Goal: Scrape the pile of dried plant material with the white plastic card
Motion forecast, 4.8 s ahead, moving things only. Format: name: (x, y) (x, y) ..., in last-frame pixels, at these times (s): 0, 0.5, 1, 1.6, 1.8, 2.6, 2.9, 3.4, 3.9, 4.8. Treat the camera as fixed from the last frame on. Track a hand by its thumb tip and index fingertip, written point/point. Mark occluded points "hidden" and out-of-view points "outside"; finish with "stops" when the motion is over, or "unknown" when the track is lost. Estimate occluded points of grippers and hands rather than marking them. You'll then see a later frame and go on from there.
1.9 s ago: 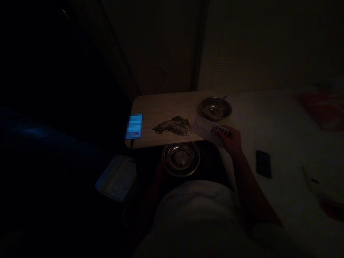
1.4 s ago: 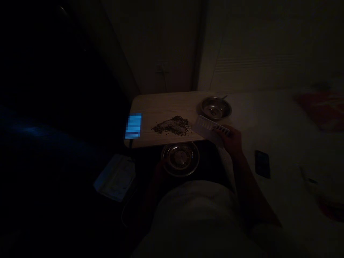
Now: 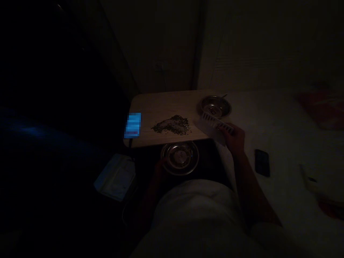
white slotted plastic card: (214, 128) (211, 127) (208, 129) (208, 132) (208, 134) (207, 132) (207, 133) (207, 134) (205, 134) (199, 133)
round steel bowl: (180, 158) (180, 157) (185, 158) (193, 154) stops
left hand: (167, 158)/(168, 156) (168, 157)/(169, 156) (173, 157)/(175, 156) (183, 156)/(185, 154) (183, 157)/(184, 152) stops
right hand: (220, 128)/(220, 125) (217, 127)/(217, 124) (214, 129)/(212, 127) (216, 133)/(214, 131) (216, 135)/(215, 132) (215, 133)/(213, 130) (215, 134)/(213, 131) (216, 134)/(213, 132) (215, 134)/(213, 132) (208, 133)/(205, 132)

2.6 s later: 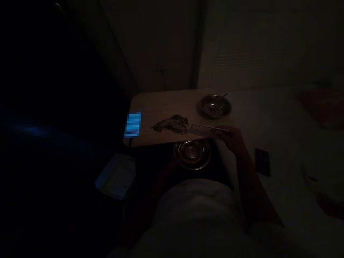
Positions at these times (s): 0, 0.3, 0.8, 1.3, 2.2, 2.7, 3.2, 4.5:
white slotted plastic card: (207, 131) (207, 132) (207, 133) (206, 133) (200, 133) (191, 130) (203, 123) (194, 128)
round steel bowl: (192, 153) (192, 153) (192, 153) (192, 153) (191, 154) (192, 154) (192, 153) (184, 155)
left hand: (183, 158)/(184, 152) (183, 158)/(185, 152) (183, 158)/(184, 152) (183, 158)/(184, 151) (184, 158)/(184, 151) (184, 159)/(184, 150) (184, 158)/(184, 150) (171, 154)/(174, 152)
right hand: (215, 132)/(213, 130) (216, 134)/(213, 131) (216, 134)/(214, 131) (215, 134)/(213, 131) (208, 133)/(205, 131) (199, 129)/(196, 128) (208, 124)/(207, 120) (200, 128)/(198, 126)

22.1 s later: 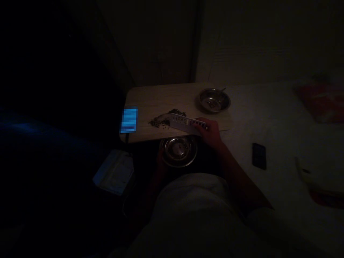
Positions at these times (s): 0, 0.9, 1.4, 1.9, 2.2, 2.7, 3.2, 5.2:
white slotted plastic card: (188, 124) (182, 127) (182, 128) (185, 127) (183, 127) (178, 122) (176, 123) (206, 113)
left hand: (163, 146)/(165, 144) (162, 147)/(163, 143) (162, 147)/(163, 143) (161, 145)/(164, 142) (161, 146)/(163, 142) (160, 146)/(164, 142) (157, 150)/(160, 147) unknown
right hand: (194, 124)/(191, 123) (190, 128)/(187, 125) (190, 129)/(187, 127) (192, 128)/(190, 127) (189, 127)/(187, 126) (183, 123)/(181, 121) (183, 123)/(180, 120) (214, 115)/(214, 113)

